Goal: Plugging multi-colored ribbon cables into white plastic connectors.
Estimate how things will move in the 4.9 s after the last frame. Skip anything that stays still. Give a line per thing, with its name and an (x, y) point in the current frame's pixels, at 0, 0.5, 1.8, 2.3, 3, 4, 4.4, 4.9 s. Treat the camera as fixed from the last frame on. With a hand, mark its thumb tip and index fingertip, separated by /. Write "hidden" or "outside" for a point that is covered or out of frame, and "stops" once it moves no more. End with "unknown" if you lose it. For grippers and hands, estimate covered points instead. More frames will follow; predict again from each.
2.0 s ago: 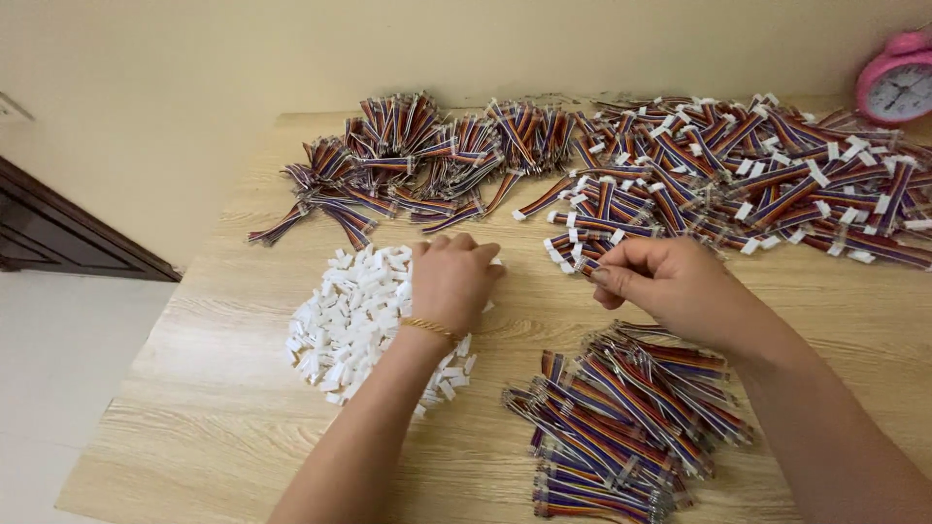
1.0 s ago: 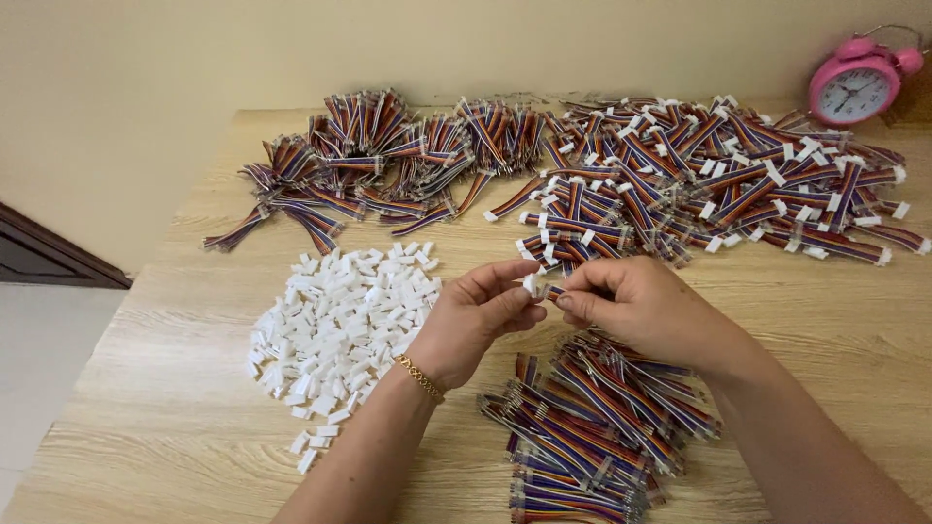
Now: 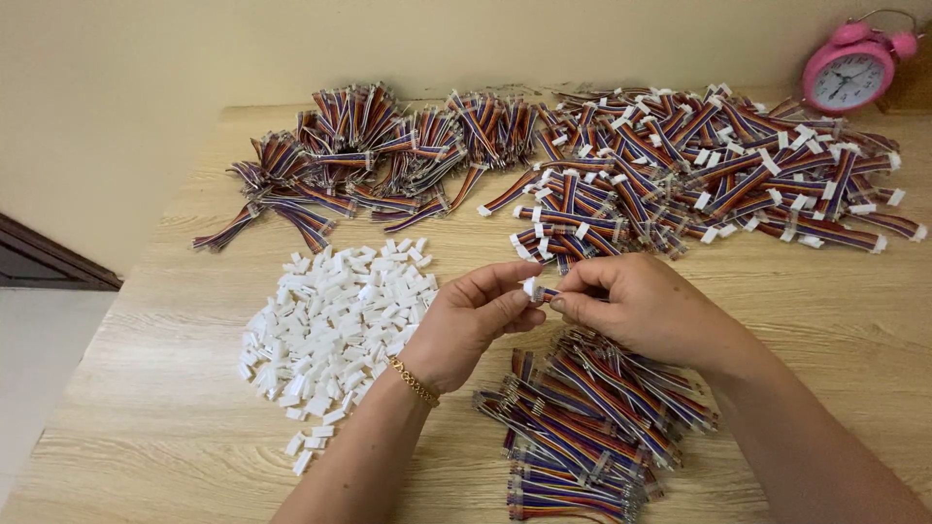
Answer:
white plastic connector: (530, 287) (532, 292) (536, 291) (535, 291) (537, 294) (542, 293) stops
left hand: (522, 294)/(534, 266) (530, 299)/(536, 268) (535, 299)/(539, 271) (537, 300)/(539, 274) (534, 304)/(539, 287) (541, 301)/(548, 288) stops
right hand: (568, 308)/(559, 315) (572, 308)/(565, 316) (581, 300)/(571, 322) (574, 306)/(568, 324) (574, 307)/(571, 326) (582, 301)/(575, 319) stops

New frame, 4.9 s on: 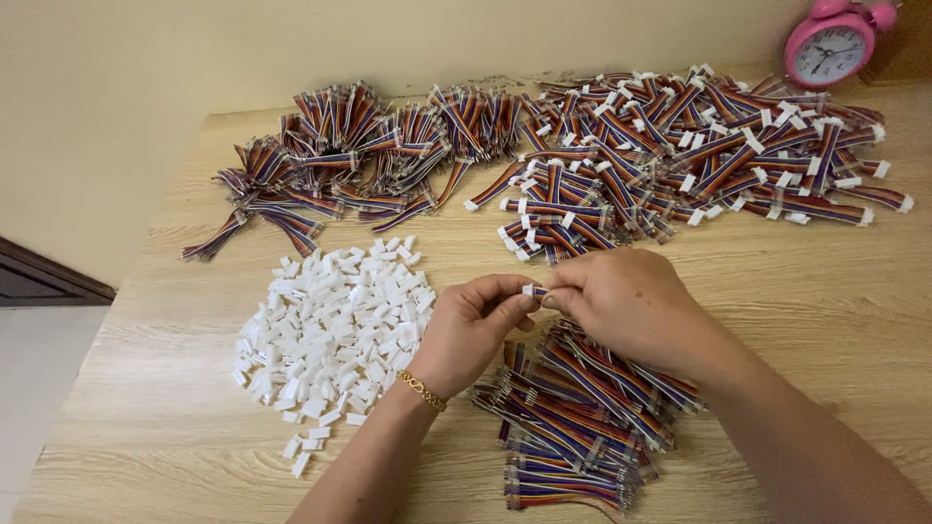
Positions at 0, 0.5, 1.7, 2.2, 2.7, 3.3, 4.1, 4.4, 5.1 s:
multi-colored ribbon cable: hidden hidden (632, 318) (625, 306) (646, 279) (584, 304) (579, 290) (576, 294) (564, 297)
left hand: (528, 301)/(535, 287) (531, 305)/(537, 288) (500, 284)/(495, 243) (535, 304)/(539, 268) (631, 311)/(637, 266) (588, 328)/(591, 318) (569, 297)/(577, 291) (556, 312)/(566, 310) (564, 310)/(575, 307)
right hand: (566, 294)/(558, 306) (564, 289)/(564, 309) (575, 207)/(577, 195) (664, 322)/(674, 307) (652, 277)/(643, 268) (594, 299)/(582, 295) (588, 277)/(584, 286) (587, 268)/(580, 271) (573, 280)/(564, 277)

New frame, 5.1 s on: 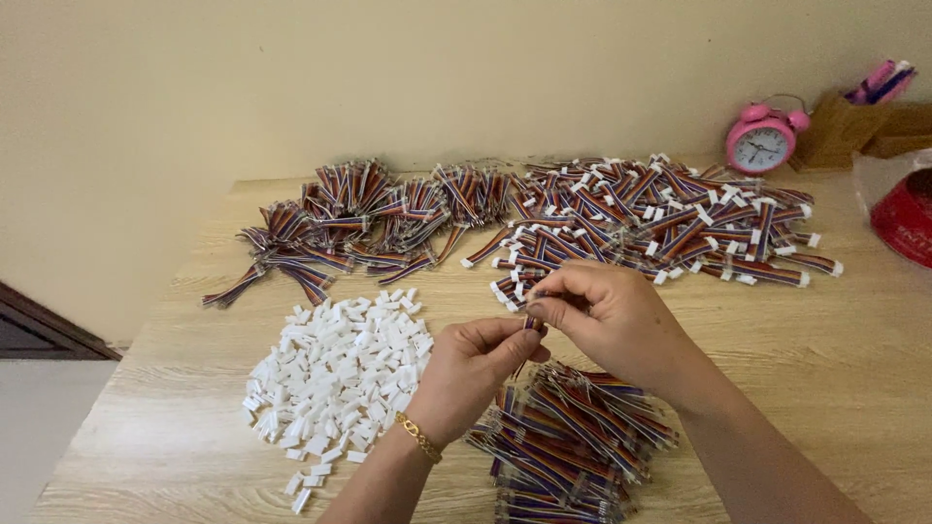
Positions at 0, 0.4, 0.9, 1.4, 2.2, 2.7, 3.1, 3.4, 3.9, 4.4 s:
multi-colored ribbon cable: (532, 323) (534, 311) (534, 309) (521, 325) (523, 341) (523, 295) (519, 297) stops
left hand: (533, 338)/(543, 336) (525, 334)/(540, 331) (508, 339)/(515, 348) (515, 332)/(515, 338) (515, 347)/(516, 350) (521, 309)/(520, 302) (512, 299)/(519, 296) (503, 296)/(510, 293) (491, 294)/(511, 305) (501, 301)/(511, 302)
right hand: (540, 310)/(532, 308) (541, 290)/(536, 300) (562, 287)/(548, 277) (531, 330)/(530, 333) (534, 338)/(534, 354) (532, 311)/(529, 321) (525, 308)/(516, 314) (523, 313)/(517, 324) (525, 310)/(519, 317) (522, 318)/(515, 322)

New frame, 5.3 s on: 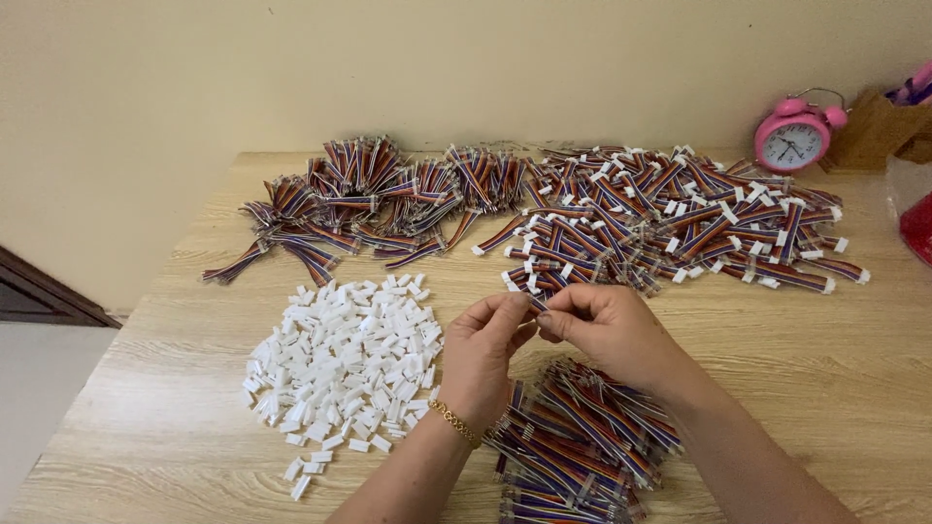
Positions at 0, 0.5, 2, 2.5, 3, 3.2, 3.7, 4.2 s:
multi-colored ribbon cable: (540, 307) (541, 305) (554, 311) (555, 312) (541, 321) stops
left hand: (522, 295)/(527, 302) (504, 294)/(530, 307) (456, 330)/(454, 316) (498, 310)/(493, 303) (505, 316)/(508, 299) (505, 321)/(512, 301) (506, 324)/(518, 305) (507, 323)/(520, 304)
right hand: (544, 321)/(540, 327) (548, 320)/(543, 324) (560, 316)/(554, 322) (561, 324)/(556, 331) (546, 333)/(546, 343) (550, 333)/(548, 343) (555, 340)/(550, 355) (552, 340)/(549, 355)

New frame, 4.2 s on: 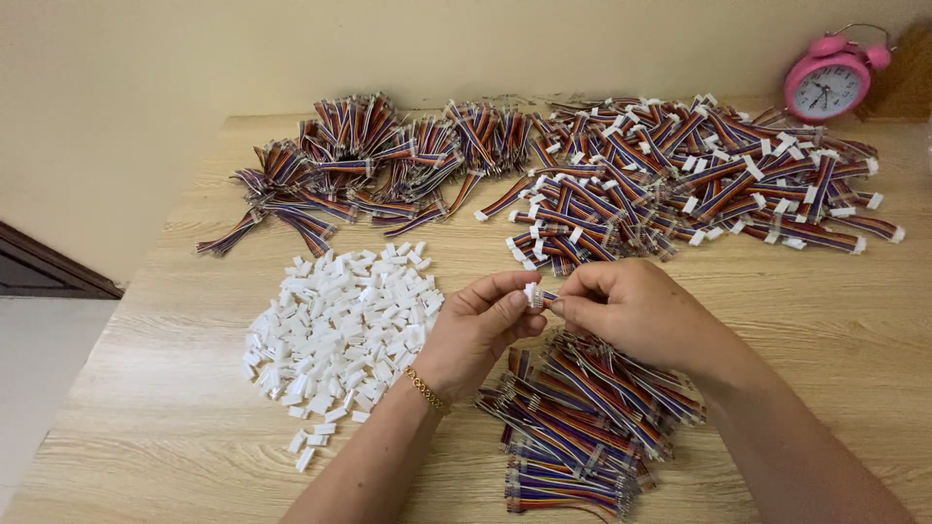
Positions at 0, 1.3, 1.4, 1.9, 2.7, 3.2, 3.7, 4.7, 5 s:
left hand: (519, 294)/(532, 274) (526, 297)/(534, 279) (526, 297)/(533, 280) (528, 299)/(533, 280) (523, 294)/(534, 298) (520, 294)/(529, 293) (522, 293)/(534, 290) stops

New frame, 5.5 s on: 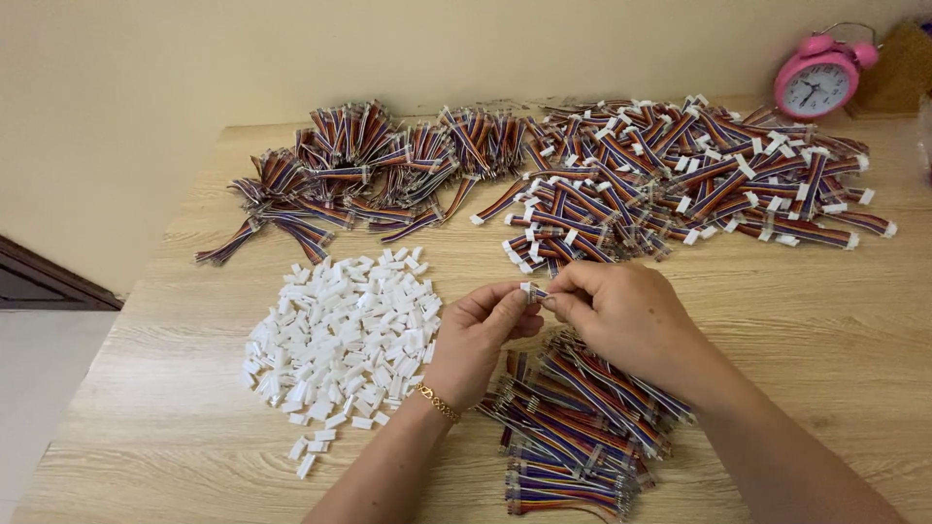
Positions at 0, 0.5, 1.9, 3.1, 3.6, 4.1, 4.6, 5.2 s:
left hand: (515, 296)/(526, 287) (522, 299)/(531, 289) (526, 305)/(537, 298) (519, 297)/(533, 297) (522, 301)/(533, 300) (525, 305)/(535, 302) (523, 303)/(536, 299) (524, 308)/(534, 311)

